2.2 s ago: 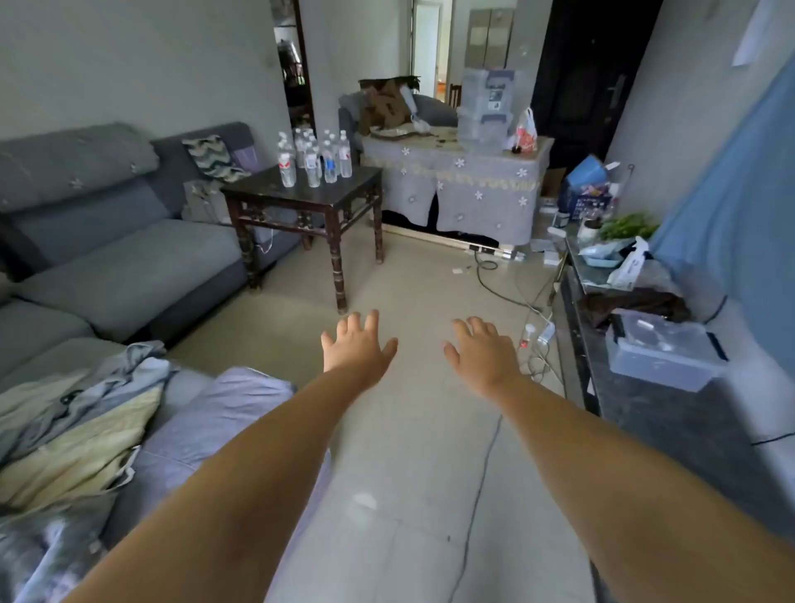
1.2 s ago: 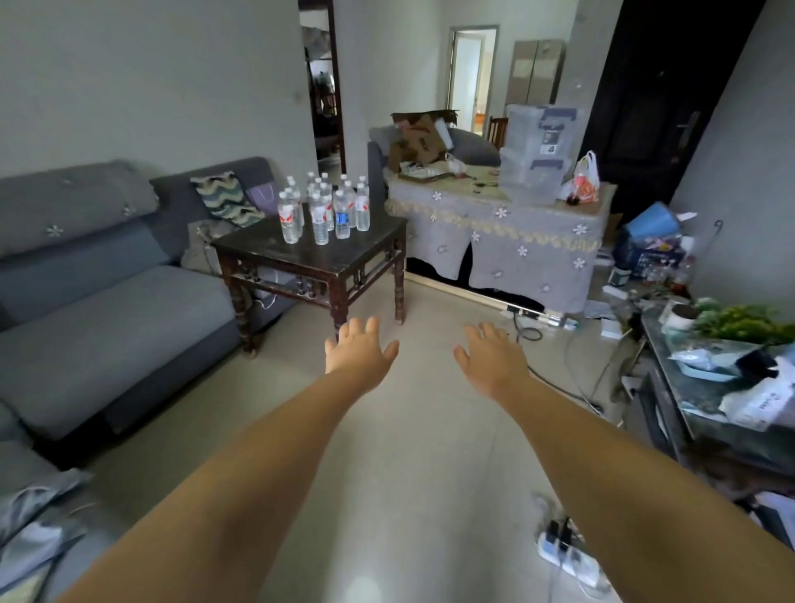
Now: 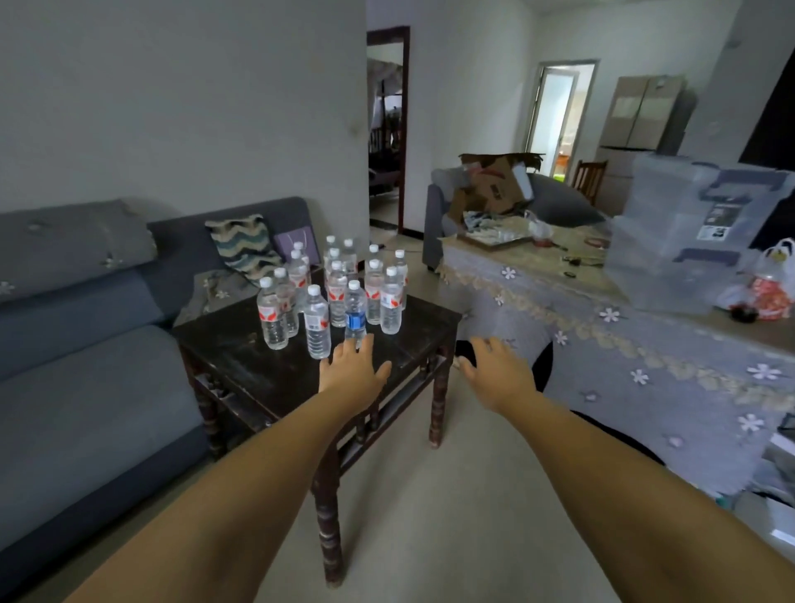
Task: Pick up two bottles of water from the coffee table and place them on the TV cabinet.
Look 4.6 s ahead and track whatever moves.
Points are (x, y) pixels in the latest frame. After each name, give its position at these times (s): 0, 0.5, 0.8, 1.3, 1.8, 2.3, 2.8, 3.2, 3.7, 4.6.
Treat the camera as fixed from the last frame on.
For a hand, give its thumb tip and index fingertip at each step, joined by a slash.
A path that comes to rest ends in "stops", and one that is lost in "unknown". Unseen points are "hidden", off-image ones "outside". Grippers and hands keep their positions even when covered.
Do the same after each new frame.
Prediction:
blue-label water bottle: (355, 312) (355, 312) (355, 312) (355, 312) (351, 314) (386, 311) (459, 298) (538, 328) (663, 446) hidden
red-label water bottle: (391, 302) (391, 302) (391, 302) (391, 302) (389, 298) (418, 307) (506, 307) (588, 357) (744, 554) hidden
left hand: (389, 359)/(367, 331) (397, 314)/(379, 302) (395, 307)/(376, 301) (374, 318)/(349, 320) (366, 318)/(342, 320) (396, 315)/(379, 314) (465, 308)/(458, 300) (533, 344)/(530, 340) (653, 471)/(664, 463) unknown
right hand: (461, 356)/(472, 344) (448, 304)/(453, 294) (437, 291)/(440, 285) (396, 306)/(406, 291) (379, 303)/(393, 293) (409, 306)/(419, 302) (493, 304)/(509, 304) (573, 343)/(601, 358) (721, 517)/(774, 568) unknown

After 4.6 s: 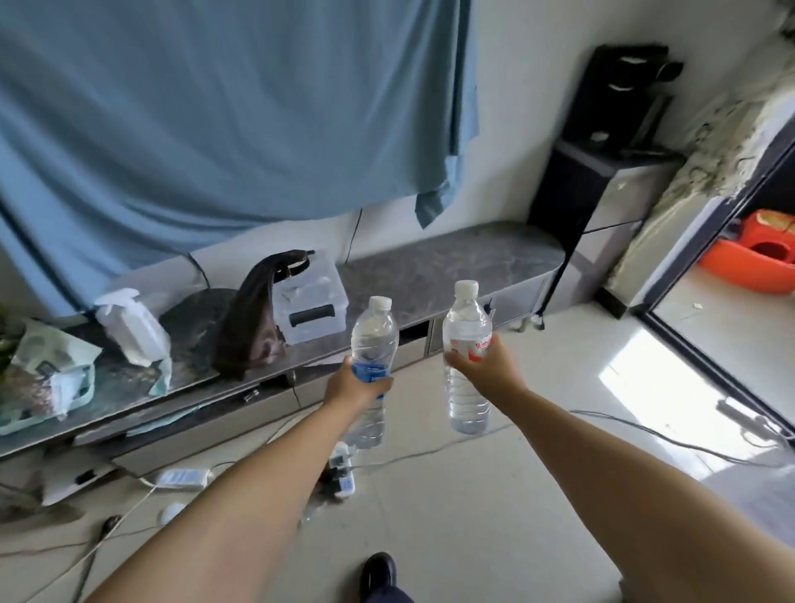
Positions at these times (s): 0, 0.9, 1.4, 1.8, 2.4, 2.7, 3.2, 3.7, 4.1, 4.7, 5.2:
blue-label water bottle: (371, 367) (552, 233) (551, 199) (535, 179) (508, 201) (496, 208) (498, 213) stops
red-label water bottle: (467, 356) (620, 236) (602, 207) (577, 184) (533, 202) (515, 207) (514, 212) stops
left hand: (392, 381)/(376, 366) (568, 243)/(550, 237) (564, 205)/(549, 200) (544, 184)/(533, 181) (520, 204)/(514, 205) (508, 210)/(500, 211) (509, 212)/(496, 210) (517, 202)/(498, 198) (528, 159)/(515, 154) (521, 134)/(504, 131) (530, 156)/(510, 158)
right hand: (448, 357)/(458, 354) (609, 225)/(619, 226) (594, 195)/(604, 198) (570, 171)/(580, 174) (529, 194)/(534, 193) (511, 201)/(516, 199) (510, 208)/(517, 204) (528, 198)/(534, 190) (542, 158)/(540, 149) (537, 135)/(529, 130) (520, 148)/(506, 147)

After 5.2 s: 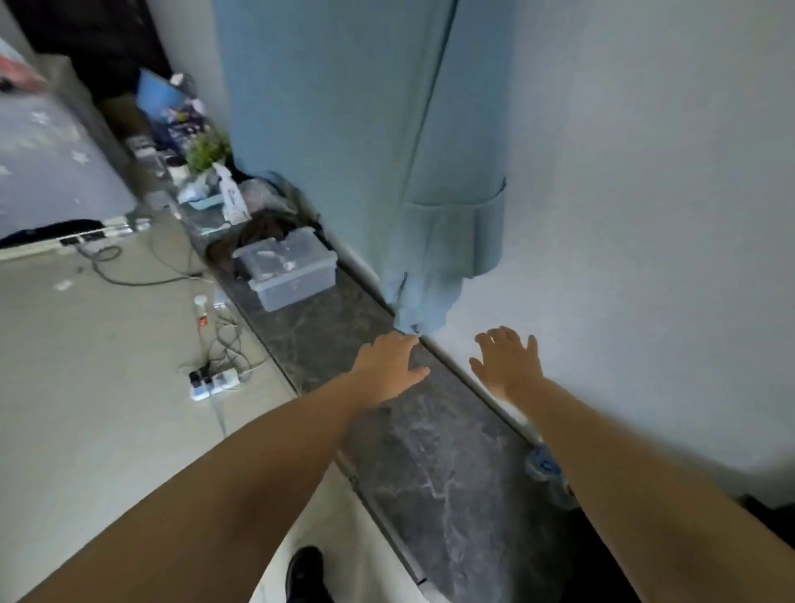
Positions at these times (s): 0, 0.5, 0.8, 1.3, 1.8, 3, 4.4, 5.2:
left hand: (428, 366)/(413, 337) (101, 438)/(75, 419) outside outside outside outside outside outside
right hand: (473, 353)/(478, 335) (180, 384)/(185, 362) outside/(22, 398) outside outside outside outside outside

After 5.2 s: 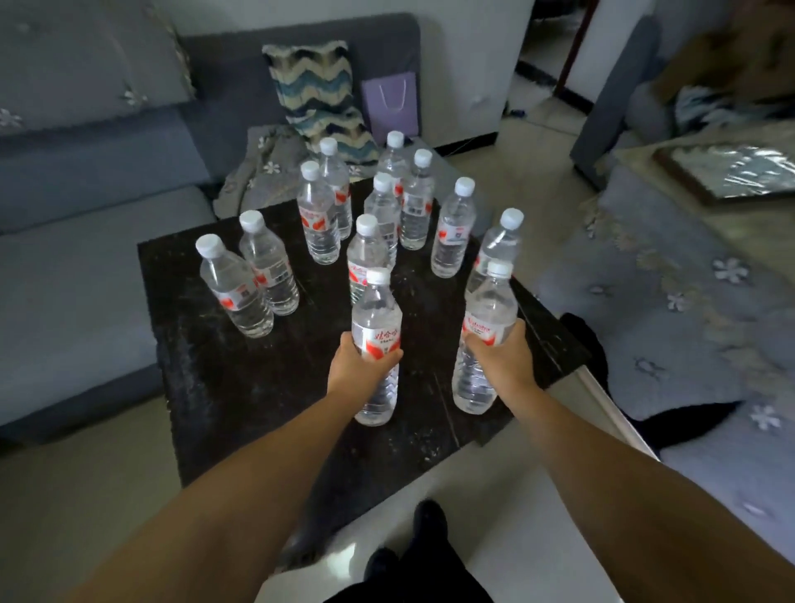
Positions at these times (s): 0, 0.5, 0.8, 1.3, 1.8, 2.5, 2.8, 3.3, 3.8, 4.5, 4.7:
red-label water bottle: (376, 346) (573, 427) outside outside hidden hidden hidden hidden hidden hidden hidden
red-label water bottle: (484, 336) (729, 532) outside hidden hidden hidden hidden hidden hidden hidden hidden
left hand: (400, 351)/(365, 338) (603, 459)/(568, 410) outside unknown
right hand: (462, 337)/(494, 320) (690, 501)/(744, 515) outside unknown

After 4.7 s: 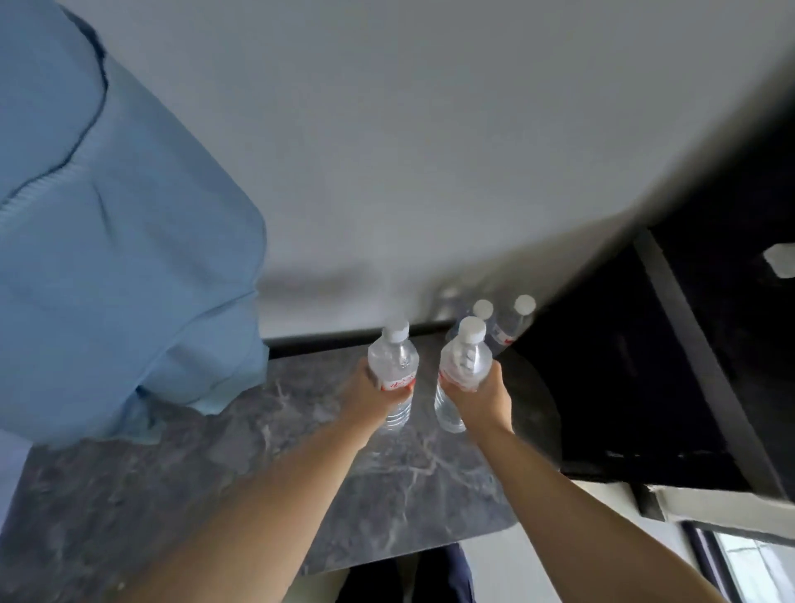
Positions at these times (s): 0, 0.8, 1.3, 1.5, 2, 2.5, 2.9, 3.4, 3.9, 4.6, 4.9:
red-label water bottle: (394, 373) (399, 349) (401, 347) (405, 344) (405, 344) (405, 344) hidden hidden hidden hidden hidden
red-label water bottle: (462, 373) (440, 334) (441, 332) (440, 335) (440, 335) hidden hidden hidden hidden hidden hidden
left hand: (418, 387)/(395, 365) (421, 350)/(413, 321) (424, 358)/(403, 328) (424, 356)/(372, 327) (428, 342)/(406, 305) (317, 513)/(261, 476) outside unknown
right hand: (439, 369)/(469, 360) (424, 345)/(452, 332) (435, 345)/(462, 334) (445, 346)/(478, 329) (489, 333)/(497, 319) (374, 428)/(363, 388) outside unknown

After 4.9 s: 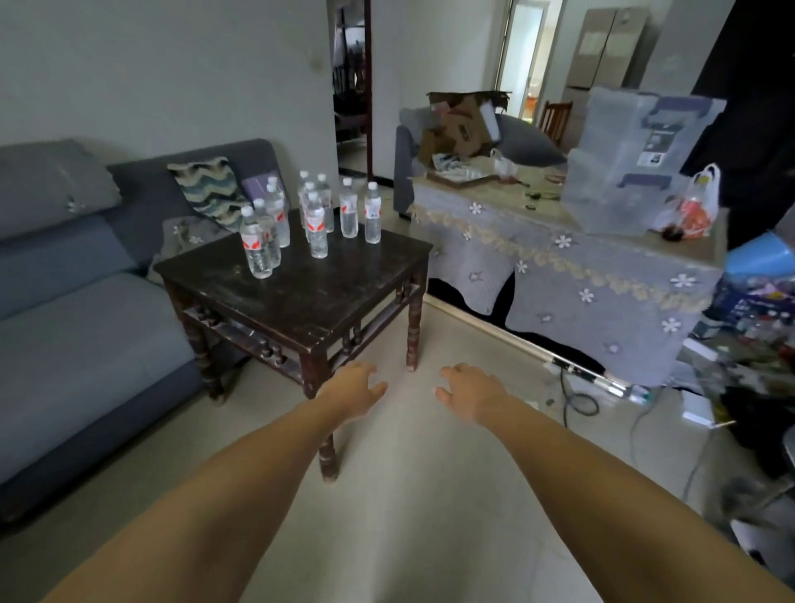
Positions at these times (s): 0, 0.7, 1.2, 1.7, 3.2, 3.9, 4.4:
red-label water bottle: (255, 244) (255, 244) (255, 244) (255, 238) (288, 238) (424, 250) (540, 274)
red-label water bottle: (267, 234) (267, 234) (267, 234) (267, 234) (314, 227) (470, 251) (577, 298)
left hand: (383, 382)/(372, 369) (349, 256)/(337, 259) (295, 251)/(281, 256) (274, 241)/(248, 240) (295, 227)/(284, 239) (434, 247)/(421, 248) (550, 278)/(547, 274)
right hand: (436, 386)/(442, 372) (380, 254)/(383, 252) (319, 242)/(318, 242) (279, 237)/(282, 224) (303, 223)/(306, 223) (457, 248)/(473, 245) (568, 286)/(593, 299)

